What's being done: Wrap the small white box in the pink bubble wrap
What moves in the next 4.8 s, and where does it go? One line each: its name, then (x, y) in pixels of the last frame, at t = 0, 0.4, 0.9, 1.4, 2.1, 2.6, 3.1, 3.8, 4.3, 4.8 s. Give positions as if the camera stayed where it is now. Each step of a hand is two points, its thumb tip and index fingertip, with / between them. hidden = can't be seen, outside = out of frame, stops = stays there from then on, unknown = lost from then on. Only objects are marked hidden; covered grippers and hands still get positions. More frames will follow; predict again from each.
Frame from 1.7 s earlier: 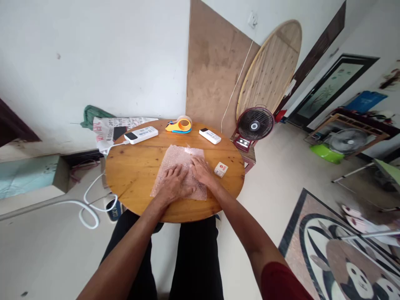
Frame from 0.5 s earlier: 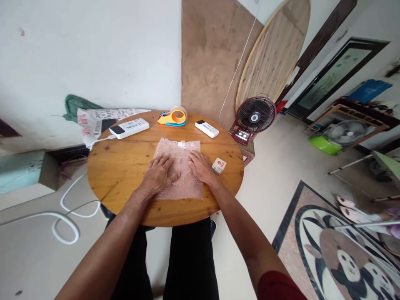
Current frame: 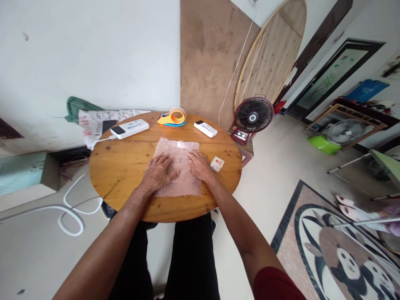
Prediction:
right hand: (191, 161)/(186, 156) (191, 161)/(188, 153) (190, 161)/(188, 154) (191, 161)/(187, 154) (190, 160)/(187, 154) (191, 160)/(187, 154) (191, 160)/(187, 154) (191, 160)/(188, 155) (191, 162)/(188, 154) (205, 160)/(203, 150)

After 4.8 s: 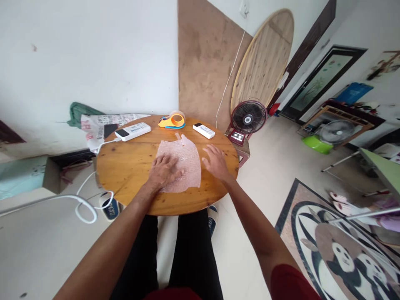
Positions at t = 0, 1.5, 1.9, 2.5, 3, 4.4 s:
left hand: (181, 171)/(177, 158) (173, 168)/(173, 155) (157, 163)/(159, 157) (158, 163)/(161, 160) (158, 163)/(161, 160) (170, 181)/(172, 179)
right hand: (204, 158)/(202, 150) (182, 161)/(181, 155) (185, 170)/(183, 159) (183, 169)/(181, 159) (182, 170)/(181, 158) (185, 165)/(184, 156)

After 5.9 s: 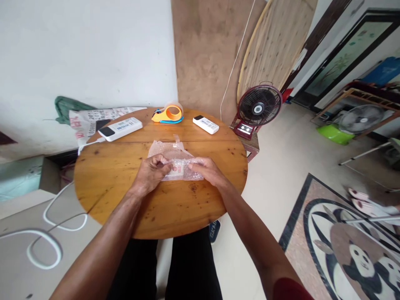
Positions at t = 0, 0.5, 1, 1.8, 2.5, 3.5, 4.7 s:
pink bubble wrap sheet: (174, 163) (175, 163) (174, 164) (174, 163) (169, 163) (166, 162) (178, 162)
left hand: (177, 165)/(169, 168) (176, 166)/(168, 168) (176, 167)/(167, 168) (178, 164)/(173, 162) (172, 166)/(167, 162) (155, 170)/(149, 174) (172, 177)/(180, 180)
right hand: (188, 165)/(186, 166) (185, 168)/(184, 167) (187, 168)/(187, 169) (190, 168)/(192, 166) (172, 177)/(173, 174) (173, 178)/(166, 173) (180, 175)/(172, 161)

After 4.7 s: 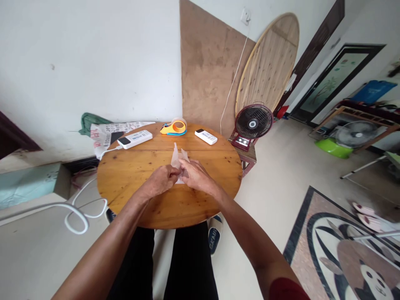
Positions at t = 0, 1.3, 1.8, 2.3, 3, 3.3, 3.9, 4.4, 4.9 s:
left hand: (177, 177)/(182, 180) (179, 175)/(183, 176) (179, 176)/(183, 176) (179, 176)/(185, 174) (179, 175)/(181, 175) (176, 177)/(181, 176) (176, 176)/(177, 173) (174, 176)/(175, 176) (181, 171)/(175, 178)
right hand: (183, 176)/(177, 164) (193, 176)/(192, 176) (194, 173)/(195, 176) (193, 171)/(194, 163) (184, 166)/(187, 155) (184, 173)/(187, 160) (185, 174)/(183, 161) (179, 175)/(177, 163) (184, 175)/(178, 154)

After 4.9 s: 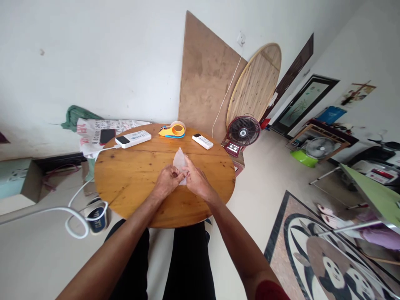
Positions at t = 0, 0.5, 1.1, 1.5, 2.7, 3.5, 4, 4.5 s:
left hand: (185, 173)/(178, 179) (183, 176)/(180, 175) (180, 176)/(181, 171) (180, 176)/(181, 171) (180, 176)/(185, 169) (181, 174)/(185, 169) (179, 172)/(183, 166) (179, 172)/(177, 166)
right hand: (188, 176)/(183, 156) (192, 172)/(187, 157) (190, 160)/(179, 155) (188, 156)/(185, 156) (183, 159)/(183, 158) (182, 158)/(182, 160) (183, 155)/(184, 157) (184, 163)/(184, 164)

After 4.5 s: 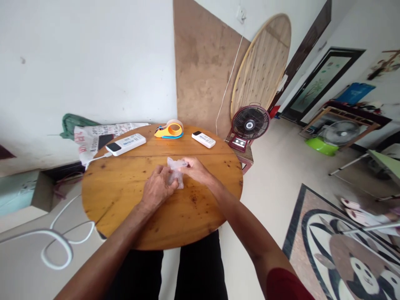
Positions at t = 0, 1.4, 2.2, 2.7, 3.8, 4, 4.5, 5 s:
pink bubble wrap sheet: (176, 172) (174, 183) (178, 178) (178, 179) (176, 179) stops
left hand: (175, 179)/(172, 172) (170, 190)/(172, 181) (183, 177)/(180, 172) (182, 178)/(181, 172) (180, 176)/(180, 172) stops
right hand: (179, 170)/(180, 170) (180, 186)/(173, 182) (180, 166)/(180, 165) (186, 164)/(184, 161) (180, 169)/(178, 170) (180, 170)/(178, 171) (179, 169)/(174, 171) (178, 170)/(174, 172)

